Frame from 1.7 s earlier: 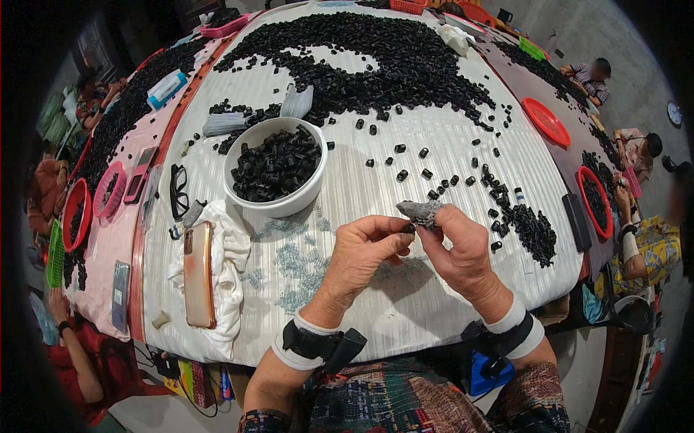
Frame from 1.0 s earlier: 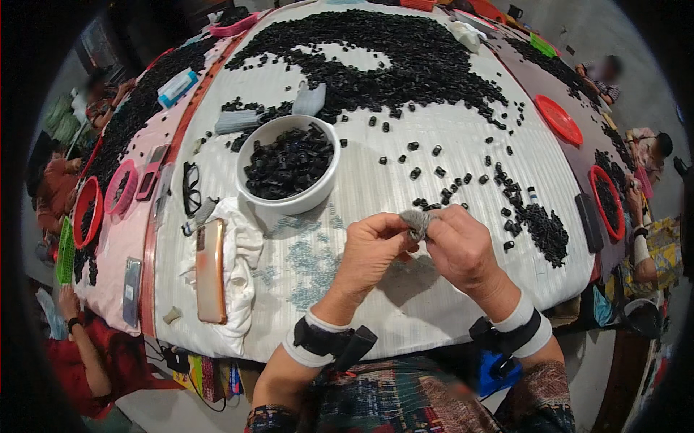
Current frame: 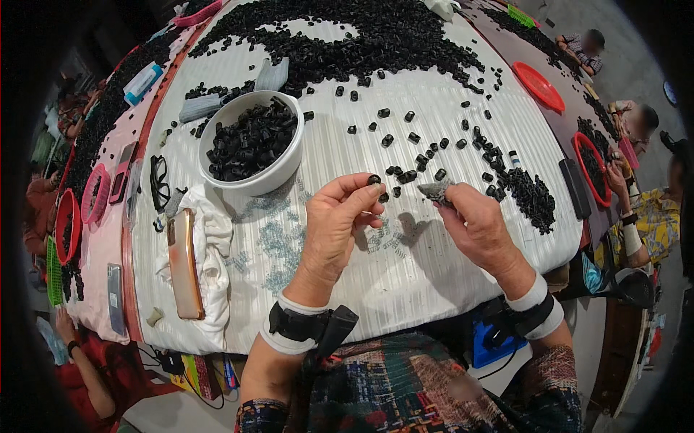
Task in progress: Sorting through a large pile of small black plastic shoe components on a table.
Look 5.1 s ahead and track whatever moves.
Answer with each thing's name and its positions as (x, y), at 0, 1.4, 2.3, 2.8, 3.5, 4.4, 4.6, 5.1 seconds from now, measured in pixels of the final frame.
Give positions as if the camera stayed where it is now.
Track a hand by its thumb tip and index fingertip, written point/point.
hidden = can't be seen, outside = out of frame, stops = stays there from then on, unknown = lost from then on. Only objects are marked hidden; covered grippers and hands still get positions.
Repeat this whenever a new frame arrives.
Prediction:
small black plastic cap: (374, 180) (383, 185) (382, 192) (385, 199) (389, 200) (395, 211) (395, 211) (398, 197)
left hand: (373, 188)/(373, 180) (381, 194)/(380, 185) (385, 196)/(385, 194) (373, 190)/(381, 192) (382, 195)/(388, 197) (384, 201)/(391, 205) (383, 203)/(391, 206) (390, 201)/(395, 203)
right hand: (446, 210)/(444, 200) (407, 174)/(407, 157) (402, 193)/(395, 182) (382, 213)/(388, 186) (396, 211)/(400, 194) (395, 214)/(407, 204) (395, 215)/(407, 204) (411, 202)/(408, 176)

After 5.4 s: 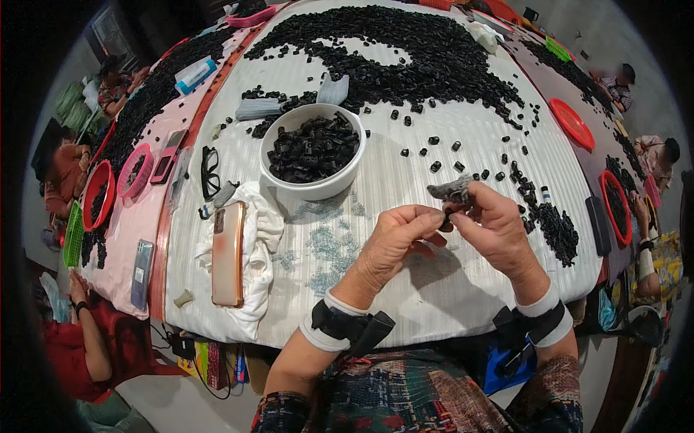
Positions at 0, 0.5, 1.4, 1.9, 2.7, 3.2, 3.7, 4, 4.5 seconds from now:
small black plastic cap: hidden hidden hidden (444, 203) (429, 217) (433, 221) (437, 220) (440, 218) (425, 199)
left hand: (436, 216)/(442, 219) (425, 206)/(437, 214) (384, 186)/(391, 193) (420, 202)/(419, 203) (427, 214)/(427, 202) (438, 227)/(436, 223) (439, 229)/(437, 223) (440, 225)/(437, 218) (423, 206)/(420, 197)
right hand: (455, 218)/(449, 200) (369, 134)/(365, 111) (468, 197)/(465, 182) (449, 212)/(444, 184) (464, 241)/(458, 228) (458, 223)/(451, 214) (459, 224)/(449, 210) (456, 221)/(454, 204) (460, 198)/(459, 184)

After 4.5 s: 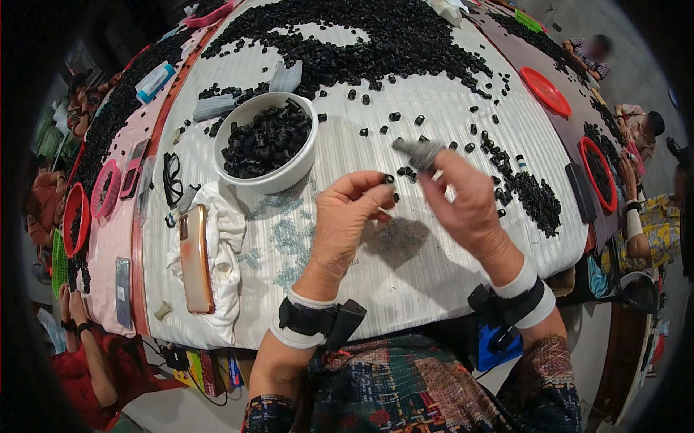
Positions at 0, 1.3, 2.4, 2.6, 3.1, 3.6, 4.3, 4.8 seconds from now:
small black plastic cap: (388, 180) (393, 190) (390, 195) (393, 198) (397, 208) (403, 206) (404, 207) (412, 201)
left hand: (386, 187)/(383, 177) (394, 196)/(391, 190) (389, 195)/(391, 196) (389, 195)/(393, 197) (394, 205)/(397, 205) (395, 200)/(397, 206) (394, 201)/(402, 210) (401, 205)/(410, 210)
right hand: (425, 175)/(421, 159) (411, 183)/(414, 167) (404, 201)/(405, 181) (396, 212)/(402, 181) (403, 222)/(407, 200) (407, 210)/(417, 200) (404, 213)/(419, 205) (417, 208)/(416, 196)

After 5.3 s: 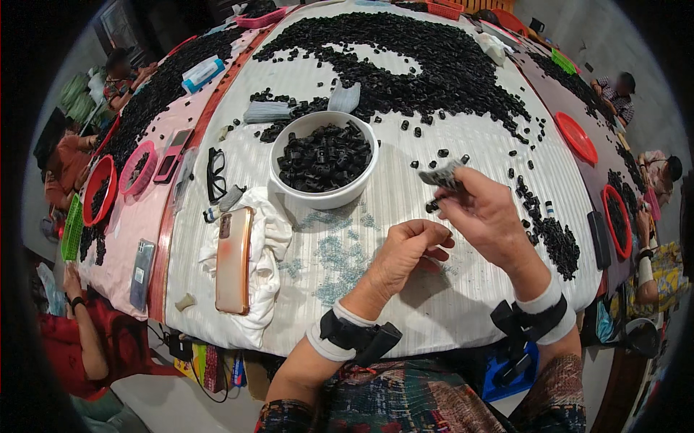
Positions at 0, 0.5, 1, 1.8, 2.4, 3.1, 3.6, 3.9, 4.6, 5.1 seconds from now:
small black plastic cap: hidden hidden hidden hidden hidden (435, 221) (428, 214) (432, 219) (427, 236) (457, 238)
left hand: (441, 230)/(446, 233) (401, 200)/(409, 209) (382, 195)/(392, 200) (414, 210)/(415, 212) (425, 219)/(426, 219) (432, 223)/(433, 215) (425, 217)/(425, 208) (431, 222)/(428, 215) (444, 241)/(442, 233) (446, 235)/(447, 242)
right hand: (445, 202)/(444, 186) (428, 160)/(428, 143) (466, 206)/(458, 188) (488, 192)/(487, 178) (466, 198)/(459, 184) (474, 227)/(476, 213) (459, 268)/(457, 254) (469, 258)/(464, 248) (470, 251)/(468, 232) (459, 246)/(461, 228)

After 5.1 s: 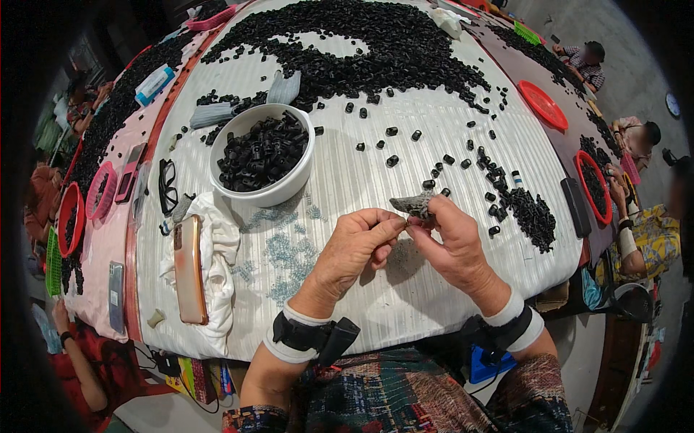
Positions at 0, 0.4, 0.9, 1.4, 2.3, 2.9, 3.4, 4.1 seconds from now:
small black plastic cap: (412, 221) (420, 214) (426, 218) (393, 219) (402, 225) (404, 219) (389, 202) (391, 206)
left hand: (398, 219)/(402, 227) (392, 217)/(400, 224) (392, 218)/(394, 212) (391, 223)/(392, 215) (402, 231)/(401, 222) (402, 225)/(402, 217) (387, 208)/(386, 202) (389, 212)/(388, 205)
right hand: (416, 229)/(414, 210) (419, 223)/(419, 208) (426, 224)/(425, 214) (425, 225)/(425, 213) (419, 226)/(418, 212) (421, 220)/(421, 209) (426, 200)/(425, 194) (412, 207)/(408, 194)

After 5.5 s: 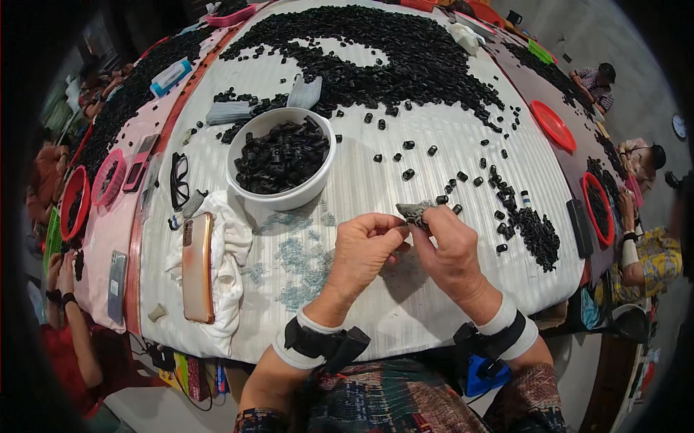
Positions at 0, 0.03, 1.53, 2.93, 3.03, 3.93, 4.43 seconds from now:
left hand: (403, 228)/(402, 226) (403, 229)/(403, 227) (400, 220)/(406, 229) (391, 210)/(397, 213) (398, 211)/(402, 214) stops
right hand: (420, 228)/(421, 219) (420, 229)/(421, 220) (407, 239)/(420, 231) (415, 153)/(423, 141) (459, 174)/(461, 166) (432, 200)/(427, 180) (434, 226)/(426, 206)

